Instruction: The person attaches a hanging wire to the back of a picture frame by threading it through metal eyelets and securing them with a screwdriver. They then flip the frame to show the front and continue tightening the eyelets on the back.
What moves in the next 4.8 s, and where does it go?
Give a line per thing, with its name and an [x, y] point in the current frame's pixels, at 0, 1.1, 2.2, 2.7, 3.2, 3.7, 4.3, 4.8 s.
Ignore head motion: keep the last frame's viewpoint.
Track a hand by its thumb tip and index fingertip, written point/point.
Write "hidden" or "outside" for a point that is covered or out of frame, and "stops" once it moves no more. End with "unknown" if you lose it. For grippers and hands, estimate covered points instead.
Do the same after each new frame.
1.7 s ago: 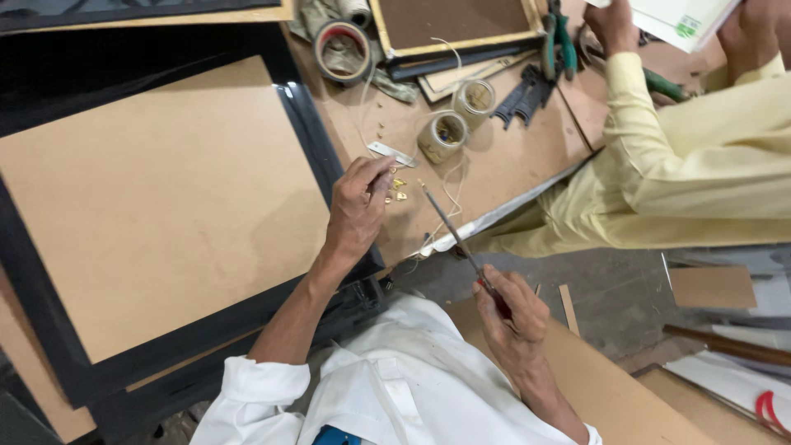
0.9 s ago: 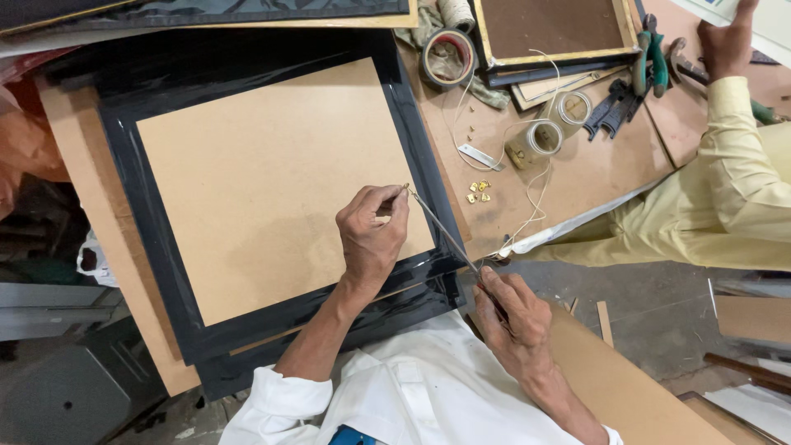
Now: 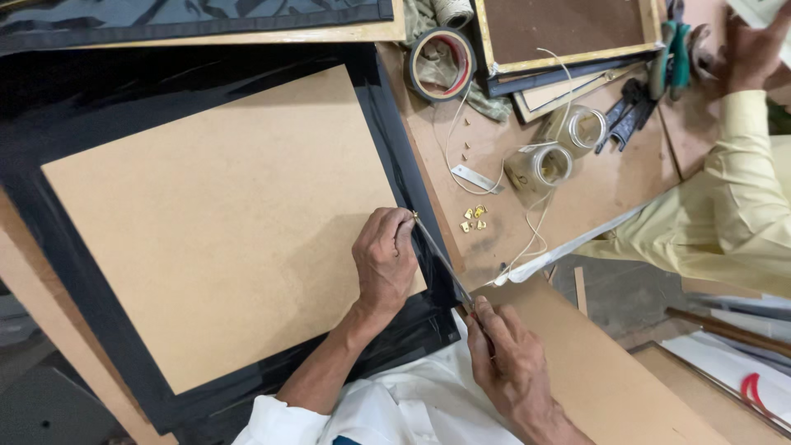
red-handled screwdriver: [460, 292] [460, 285] [467, 187] [477, 188] [476, 194] stops
brass ring hanger: [413, 215] [412, 206] hidden hidden hidden hidden [422, 184] [420, 184]
left hand: [407, 218]/[407, 215] [410, 213]/[409, 204] [437, 189]/[426, 181] [438, 191]/[428, 179] [438, 192]/[429, 179] [433, 186]/[426, 183] [435, 196]/[409, 157] [442, 192]/[407, 159]
right hand: [472, 323]/[476, 300] [474, 320]/[473, 290] [477, 186]/[485, 194] [494, 192]/[508, 199] [511, 195]/[525, 188] [494, 191]/[515, 206] [499, 198]/[536, 198] [501, 195]/[529, 194]

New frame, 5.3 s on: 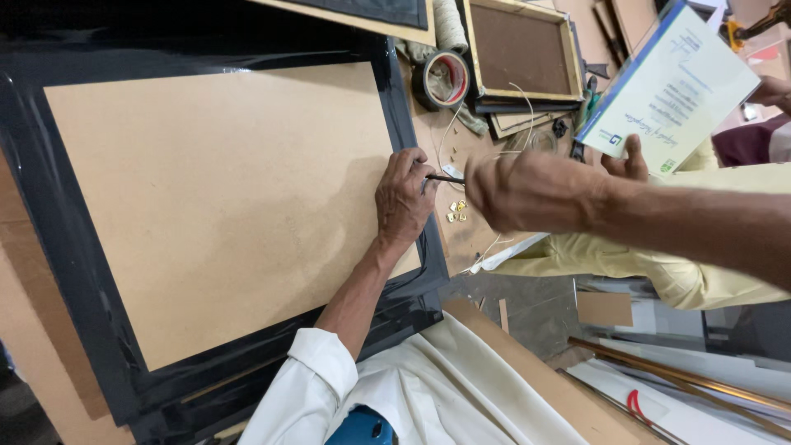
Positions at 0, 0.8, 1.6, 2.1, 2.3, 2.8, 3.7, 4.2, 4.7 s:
left hand: [438, 181]/[430, 176] [434, 180]/[427, 174] [437, 179]/[430, 170] [439, 183]/[416, 151] [423, 176]/[403, 154] [412, 184]/[396, 161] [407, 180]/[403, 181] stops
right hand: [491, 179]/[501, 166] [494, 167]/[505, 151] [488, 177]/[513, 167] [491, 170]/[511, 169] [486, 174]/[508, 176] [491, 178]/[515, 177] [486, 172]/[511, 178] [486, 167]/[503, 177] [488, 171]/[505, 171]

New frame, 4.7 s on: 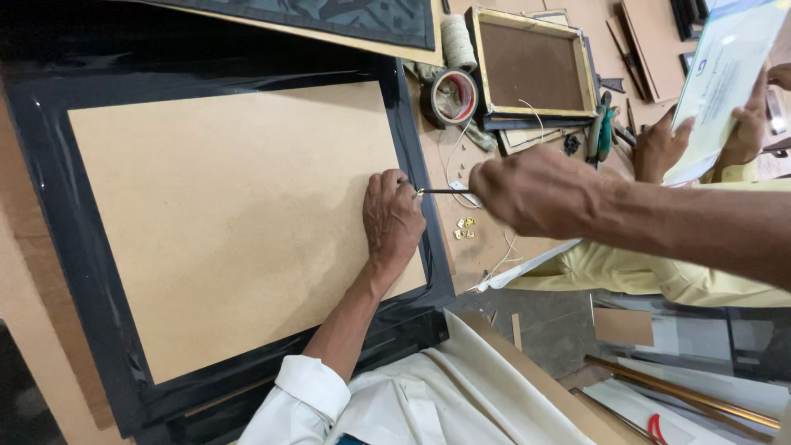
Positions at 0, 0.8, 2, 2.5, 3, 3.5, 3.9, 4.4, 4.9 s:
red-handled screwdriver: [467, 192] [473, 182] [470, 184] [467, 180] [335, 316] [191, 397] [178, 390] [185, 392] [167, 369]
left hand: [417, 198]/[411, 199] [416, 197]/[412, 198] [412, 197]/[409, 198] [416, 194]/[411, 195] [207, 215]/[208, 205] [2, 308]/[8, 280] outside/[121, 267] [73, 242]/[186, 264] [89, 248]/[188, 268]
right hand: [497, 190]/[514, 190] [496, 181]/[515, 183] [484, 180]/[501, 190] [474, 178]/[492, 176] [334, 361]/[334, 346] outside/[199, 432] outside/[185, 434] outside/[195, 439] [172, 414]/[182, 379]

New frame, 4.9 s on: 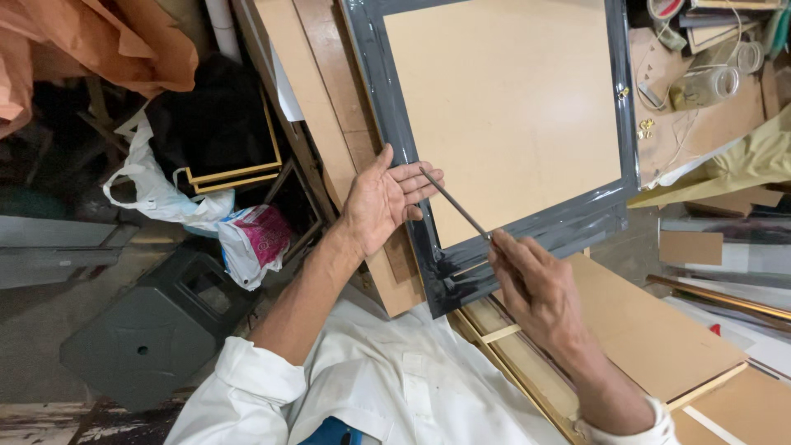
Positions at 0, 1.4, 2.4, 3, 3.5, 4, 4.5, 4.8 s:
red-handled screwdriver: [481, 231] [699, 243] [715, 226] [702, 219] [705, 222] [663, 222] [727, 227] [700, 237]
small screw: hidden hidden hidden [672, 143] [671, 152] [655, 158] [728, 154] [694, 162]
left hand: [384, 143]/[433, 165] [667, 135]/[674, 130] [696, 87]/[697, 84] [678, 132]/[672, 136] [677, 142]/[673, 145] [657, 148]/[651, 150] [634, 129]/[637, 131] [631, 135]/[628, 139]
right hand: [496, 262]/[495, 238] [689, 268]/[698, 256] [707, 247]/[725, 232] [697, 238]/[721, 220] [698, 240]/[723, 222] [655, 240]/[680, 225] [717, 246]/[740, 235] [695, 255]/[715, 242]

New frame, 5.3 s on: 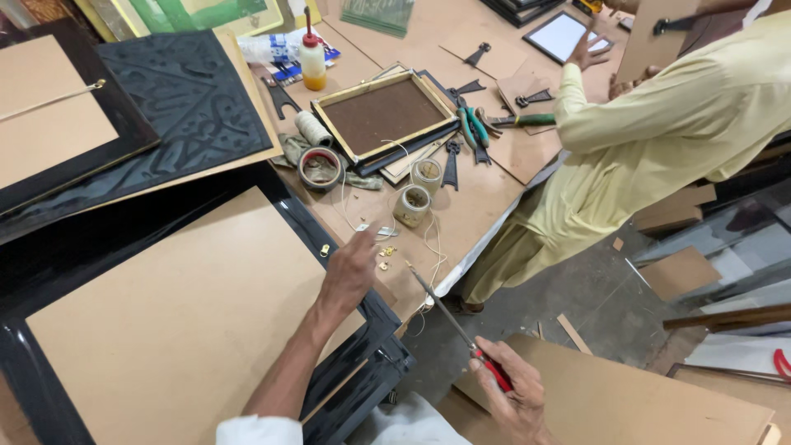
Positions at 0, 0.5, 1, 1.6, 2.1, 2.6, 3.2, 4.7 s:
red-handled screwdriver: [467, 341] [319, 427] outside outside outside outside [46, 433] [103, 399]
brass ring hanger: hidden [198, 348] outside outside outside [79, 442] hidden hidden
small screw: [409, 266] [244, 354] outside outside outside [69, 444] hidden hidden
left hand: [369, 253]/[378, 239] [194, 357]/[188, 348] outside outside outside outside [123, 418]/[104, 413] [105, 403]/[89, 406]
right hand: [475, 363]/[481, 339] outside/[333, 431] outside outside outside outside [44, 432]/[68, 421] [97, 401]/[136, 385]

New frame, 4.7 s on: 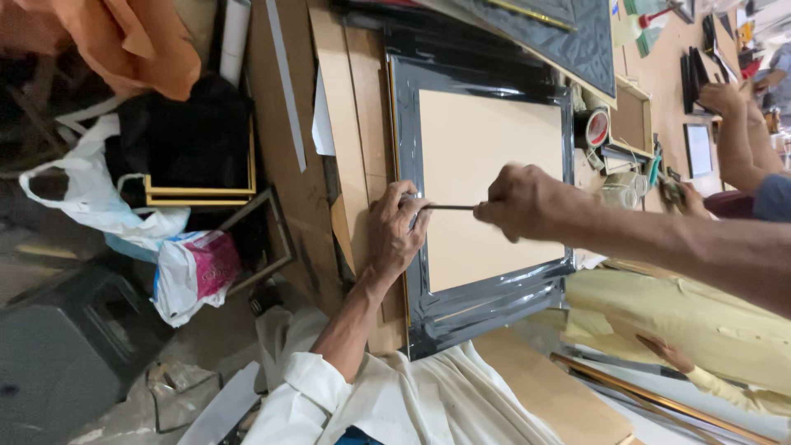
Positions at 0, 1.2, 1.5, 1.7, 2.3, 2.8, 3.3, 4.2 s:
red-handled screwdriver: [473, 208] [455, 218] [457, 214] [469, 209] [469, 211] [467, 210] [474, 206] [474, 204]
left hand: [437, 203]/[430, 199] [428, 212]/[428, 200] [431, 209]/[429, 202] [427, 205]/[429, 196] [427, 207]/[423, 197] [435, 204]/[427, 195] [440, 196]/[429, 186] [409, 208]/[405, 181]
right hand: [491, 211]/[518, 218] [472, 232]/[490, 233] [487, 233]/[503, 229] [492, 232]/[510, 228] [489, 212]/[510, 204] [489, 209]/[514, 206] [490, 205]/[517, 202] [485, 208]/[512, 214]

